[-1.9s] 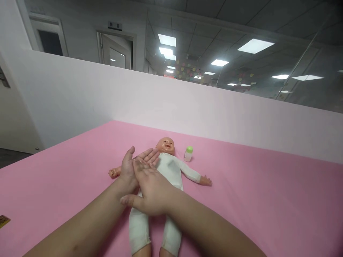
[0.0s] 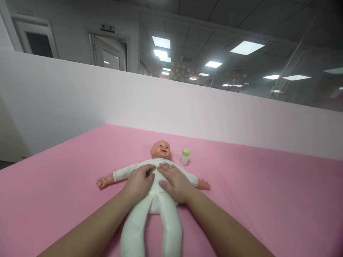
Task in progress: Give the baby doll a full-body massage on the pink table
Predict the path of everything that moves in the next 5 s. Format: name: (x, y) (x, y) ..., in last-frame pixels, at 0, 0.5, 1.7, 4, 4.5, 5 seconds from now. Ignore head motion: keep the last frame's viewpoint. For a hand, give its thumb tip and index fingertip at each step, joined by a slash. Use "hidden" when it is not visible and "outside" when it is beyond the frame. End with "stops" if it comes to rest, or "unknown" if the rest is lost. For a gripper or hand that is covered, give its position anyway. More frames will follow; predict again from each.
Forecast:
baby doll in white bodysuit: (156, 184) (161, 187) (152, 187) (163, 189) (160, 188) (155, 188)
left hand: (155, 173)/(158, 167) (161, 197)/(160, 201) (150, 167)/(148, 161) (169, 175)/(167, 161) (156, 167)/(157, 161) (156, 168)/(158, 161)
right hand: (160, 182)/(158, 168) (170, 170)/(168, 163) (159, 205)/(151, 191) unknown

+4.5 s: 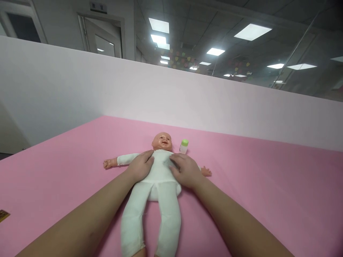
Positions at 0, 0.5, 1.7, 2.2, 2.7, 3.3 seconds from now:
right hand: (171, 168)/(168, 160) (154, 188)/(149, 179) (170, 160)/(169, 156) (170, 161)/(167, 157) (168, 163)/(166, 155) (146, 201)/(137, 202)

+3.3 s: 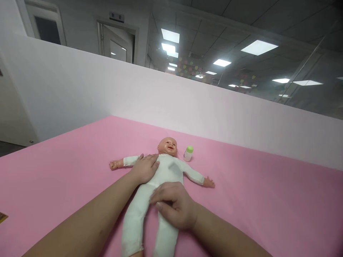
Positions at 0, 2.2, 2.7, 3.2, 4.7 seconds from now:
right hand: (158, 203)/(149, 203) (207, 166)/(207, 167) (206, 170)/(207, 169) (208, 167)/(208, 170) (210, 176)/(209, 171)

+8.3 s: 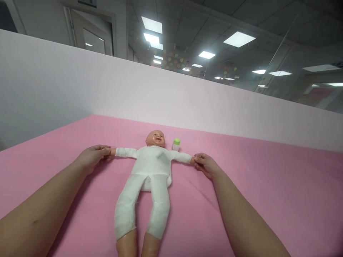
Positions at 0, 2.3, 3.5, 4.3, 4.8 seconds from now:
left hand: (112, 151)/(111, 148) (120, 149)/(118, 148) (144, 161)/(150, 154) (134, 148)/(132, 144) (120, 147)/(118, 146)
right hand: (195, 158)/(197, 157) (191, 158)/(190, 157) (168, 168)/(159, 162) (181, 154)/(184, 143) (187, 154)/(189, 152)

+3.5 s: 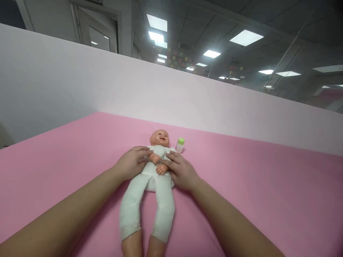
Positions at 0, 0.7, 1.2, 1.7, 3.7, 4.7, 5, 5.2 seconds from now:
left hand: (147, 160)/(154, 153) (137, 146)/(136, 142) (124, 144)/(121, 143) (137, 146)/(134, 142) (141, 148)/(140, 144) (139, 147)/(138, 146) (129, 146)/(131, 146) (128, 148)/(129, 145)
right hand: (171, 168)/(162, 161) (184, 154)/(188, 143) (190, 155)/(193, 153) (183, 155)/(188, 144) (181, 152)/(183, 145) (184, 152)/(185, 149) (191, 154)/(191, 152) (191, 154)/(192, 153)

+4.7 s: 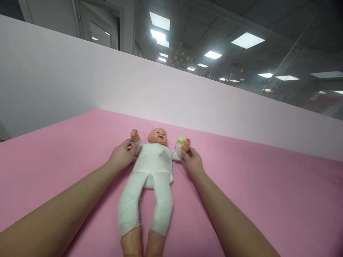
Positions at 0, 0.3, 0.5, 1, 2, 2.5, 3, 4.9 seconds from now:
left hand: (138, 145)/(137, 144) (128, 144)/(130, 144) (127, 146)/(128, 143) (137, 144)/(135, 142) (143, 150)/(146, 143) (126, 144)/(126, 143) (134, 143)/(131, 140) unknown
right hand: (183, 151)/(183, 148) (189, 154)/(190, 152) (190, 154)/(190, 153) (182, 153)/(186, 143) (175, 156)/(174, 147) (188, 154)/(189, 151) (182, 153)/(189, 142) (185, 152)/(192, 142)

